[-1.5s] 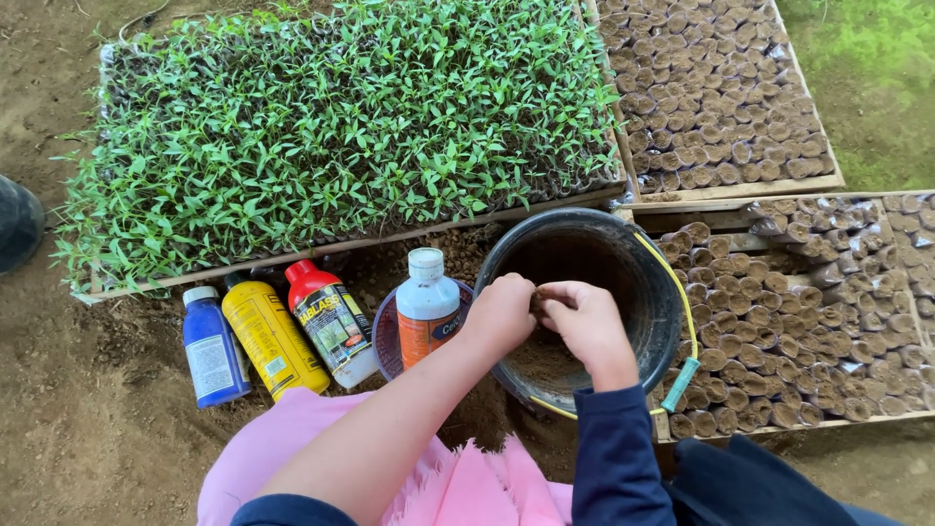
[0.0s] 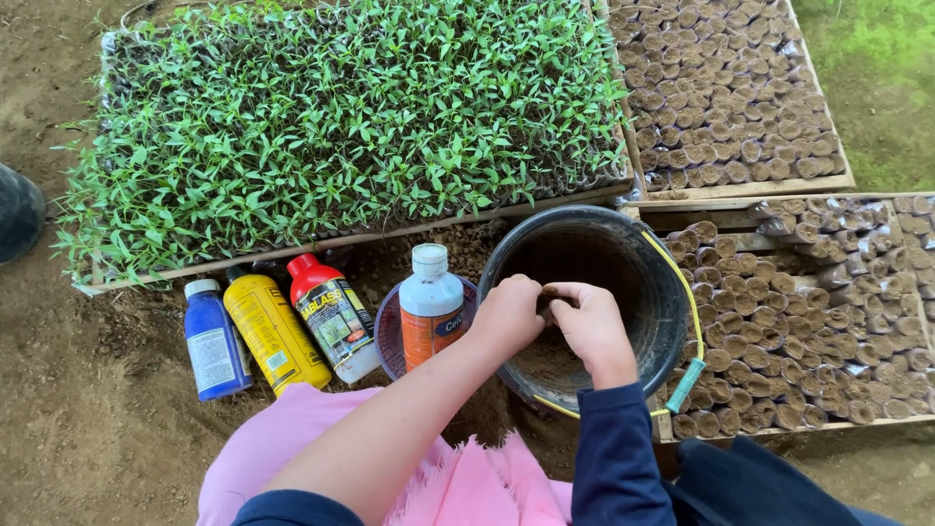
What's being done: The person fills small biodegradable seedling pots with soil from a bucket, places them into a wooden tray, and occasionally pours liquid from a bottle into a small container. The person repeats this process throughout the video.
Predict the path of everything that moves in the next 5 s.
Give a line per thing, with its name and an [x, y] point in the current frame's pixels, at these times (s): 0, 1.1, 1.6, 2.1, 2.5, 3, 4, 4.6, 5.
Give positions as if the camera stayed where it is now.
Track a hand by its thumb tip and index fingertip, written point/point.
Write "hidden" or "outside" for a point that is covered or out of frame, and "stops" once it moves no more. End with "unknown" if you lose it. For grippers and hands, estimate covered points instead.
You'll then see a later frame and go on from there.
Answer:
left hand: [535, 313]/[535, 303] [519, 306]/[536, 291] [532, 313]/[543, 306] [536, 310]/[548, 294] [532, 308]/[540, 284] [530, 307]/[540, 285] [536, 310]/[548, 302] [544, 312]/[553, 305] [541, 310]/[551, 290]
right hand: [552, 304]/[544, 288] [523, 339]/[526, 331] [549, 300]/[547, 285] [560, 299]/[553, 288] [536, 324]/[547, 315] [527, 323]/[533, 322] [557, 308]/[554, 298] [566, 297]/[563, 289] [569, 301]/[564, 289]

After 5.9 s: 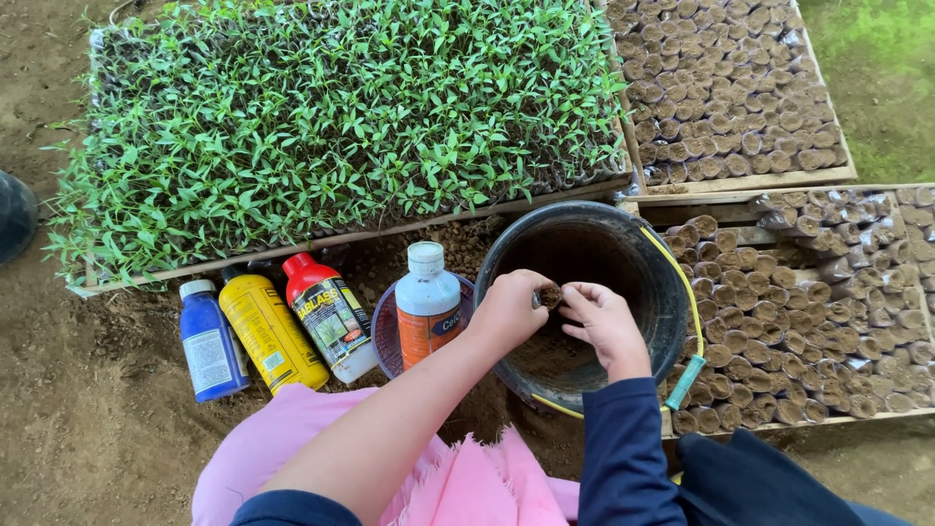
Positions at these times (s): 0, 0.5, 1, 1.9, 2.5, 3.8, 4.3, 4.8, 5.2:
small soil-filled seedling pot: [546, 297] [540, 299] [552, 298] [533, 313] [533, 305] [544, 297] [545, 302] [551, 311] [551, 313]
left hand: [540, 305]/[551, 283] [541, 304]/[553, 283] [546, 307]/[555, 280] [533, 325]/[544, 302] [540, 316]/[555, 288] [560, 318]/[558, 285] [561, 323]/[556, 292] [561, 333]/[559, 304] [558, 331]/[560, 305]
right hand: [561, 287]/[565, 287] [541, 296]/[554, 283] [543, 313]/[557, 314] [564, 315]/[555, 295] [544, 301]/[550, 289] [518, 350]/[517, 341] [576, 305]/[581, 296] [573, 312]/[566, 288] [577, 309]/[566, 284]

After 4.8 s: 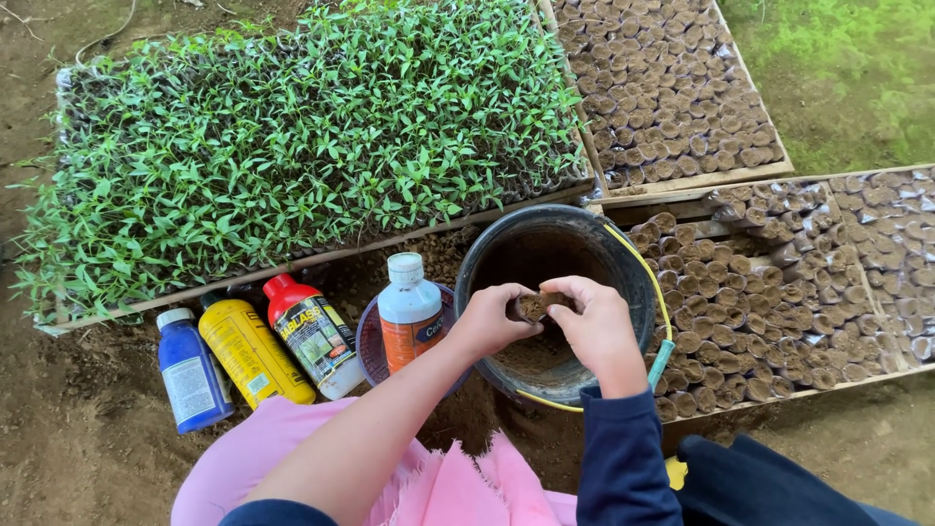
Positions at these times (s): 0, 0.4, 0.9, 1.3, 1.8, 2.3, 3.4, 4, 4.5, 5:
left hand: [541, 329]/[536, 302] [537, 327]/[537, 303] [542, 322]/[540, 295] [530, 320]/[531, 292] [524, 316]/[532, 284] [536, 312]/[534, 283] [547, 325]/[543, 293] [548, 325]/[545, 294] [545, 327]/[542, 300] [531, 306]/[530, 278]
right hand: [550, 307]/[541, 286] [553, 303]/[541, 281] [529, 309]/[541, 292] [529, 336]/[538, 336] [510, 347]/[511, 340] [555, 298]/[549, 277] [535, 290]/[552, 270] [526, 304]/[549, 279] [527, 291]/[548, 275] [551, 309]/[548, 301]

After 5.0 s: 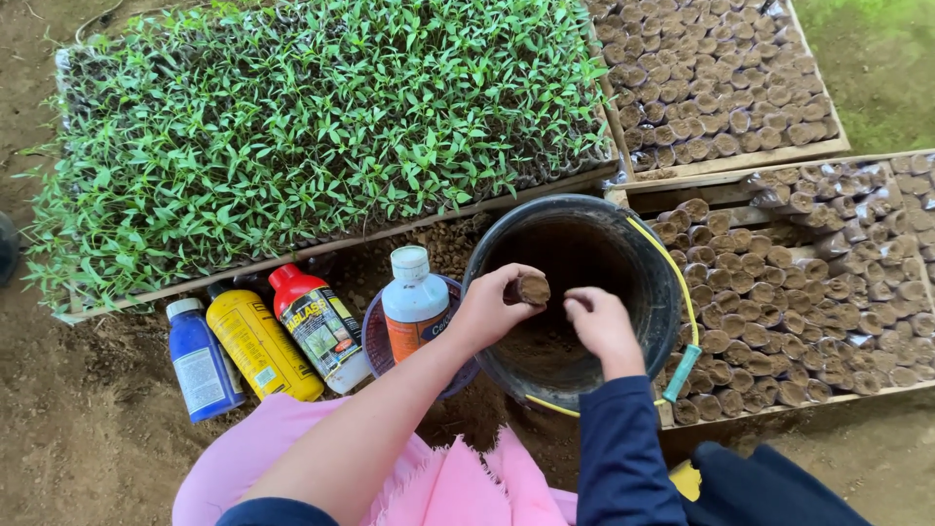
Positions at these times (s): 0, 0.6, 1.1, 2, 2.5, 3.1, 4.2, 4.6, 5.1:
right hand: [567, 303]/[564, 294] [522, 336]/[524, 330] [576, 293]/[562, 269] [547, 284]/[561, 263] [540, 283]/[556, 265] [541, 281]/[550, 268] [526, 285]/[549, 264] [541, 284]/[544, 282] [542, 325]/[533, 313]

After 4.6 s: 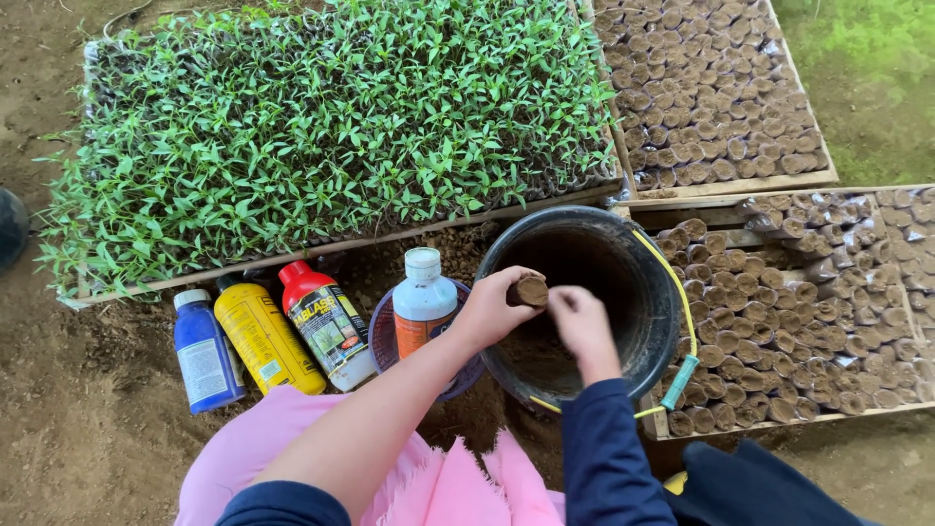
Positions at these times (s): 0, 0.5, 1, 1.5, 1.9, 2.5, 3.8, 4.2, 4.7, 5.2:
small soil-filled seedling pot: [529, 292] [532, 295] [547, 302] [550, 308] [546, 303] [550, 315] [549, 336] [562, 348] [623, 300] [615, 314]
left hand: [542, 308]/[541, 276] [541, 313]/[543, 281] [553, 321]/[554, 290] [564, 329]/[567, 297] [560, 323]/[561, 292] [559, 334]/[562, 308] [559, 359]/[561, 332] [570, 369]/[576, 317] [624, 331]/[637, 281] [606, 343]/[607, 278]
right hand: [545, 292]/[548, 290] [543, 333]/[534, 320] [577, 308]/[561, 279] [554, 285]/[575, 270] [557, 285]/[571, 271] [547, 285]/[566, 271] [544, 324]/[564, 299] [571, 339]/[568, 331] [623, 320]/[602, 280] [615, 324]/[596, 295]

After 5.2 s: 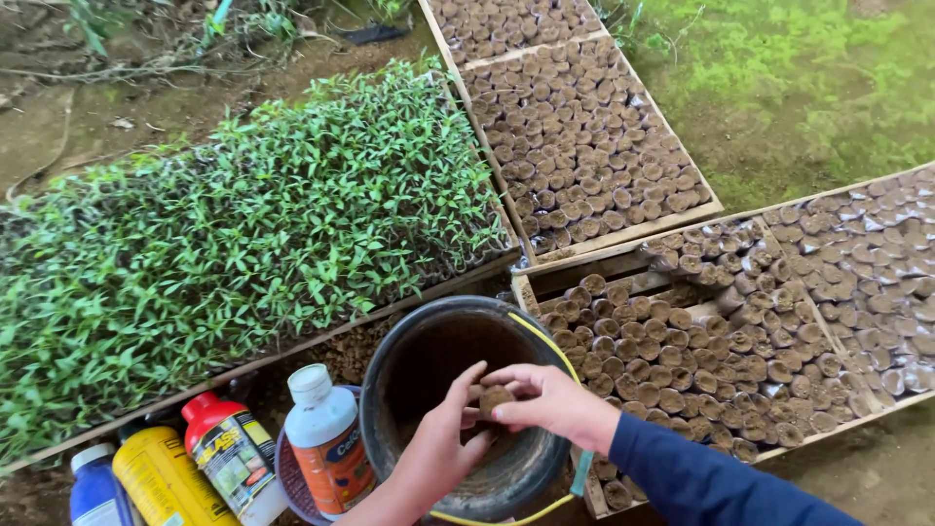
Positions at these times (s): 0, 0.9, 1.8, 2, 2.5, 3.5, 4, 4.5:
small soil-filled seedling pot: [495, 403] [541, 300] [541, 306] [542, 304] [542, 304] hidden hidden hidden
white bottle with orange label: [329, 443] [329, 443] [329, 443] [329, 443] [329, 443] [314, 464] [310, 441] [269, 395]
left hand: [492, 435]/[485, 365] [485, 485]/[483, 454] [481, 501]/[476, 472] [469, 503]/[479, 473] [455, 507]/[475, 471] outside outside [301, 501]/[307, 480]
right hand: [496, 415]/[481, 383] [537, 310]/[533, 297] [533, 304]/[537, 301] [534, 287]/[543, 300] [544, 281]/[543, 288] outside/[330, 473] [291, 493]/[355, 418] [246, 483]/[307, 371]

